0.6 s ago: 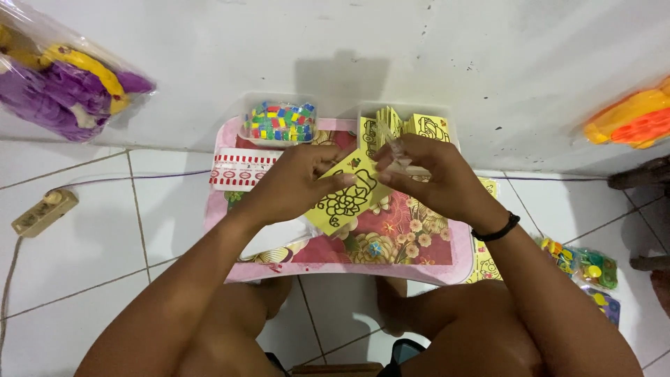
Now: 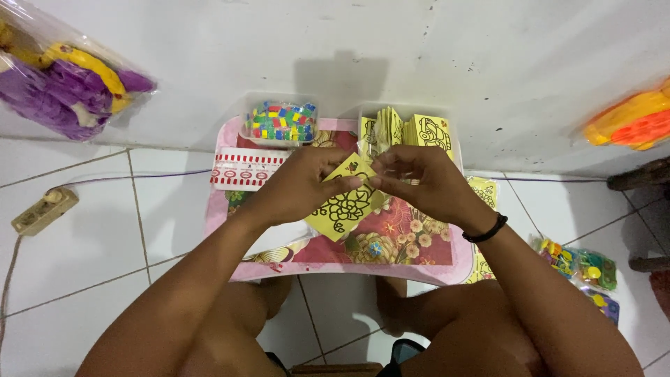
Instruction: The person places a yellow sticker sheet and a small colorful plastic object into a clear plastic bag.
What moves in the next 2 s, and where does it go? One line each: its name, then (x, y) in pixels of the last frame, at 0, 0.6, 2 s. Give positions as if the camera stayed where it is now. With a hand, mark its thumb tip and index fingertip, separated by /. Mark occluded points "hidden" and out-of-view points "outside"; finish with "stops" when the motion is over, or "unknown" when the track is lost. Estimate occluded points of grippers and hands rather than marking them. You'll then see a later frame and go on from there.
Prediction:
right hand: (378, 184)/(376, 174) (381, 179)/(379, 174) (383, 179)/(388, 184)

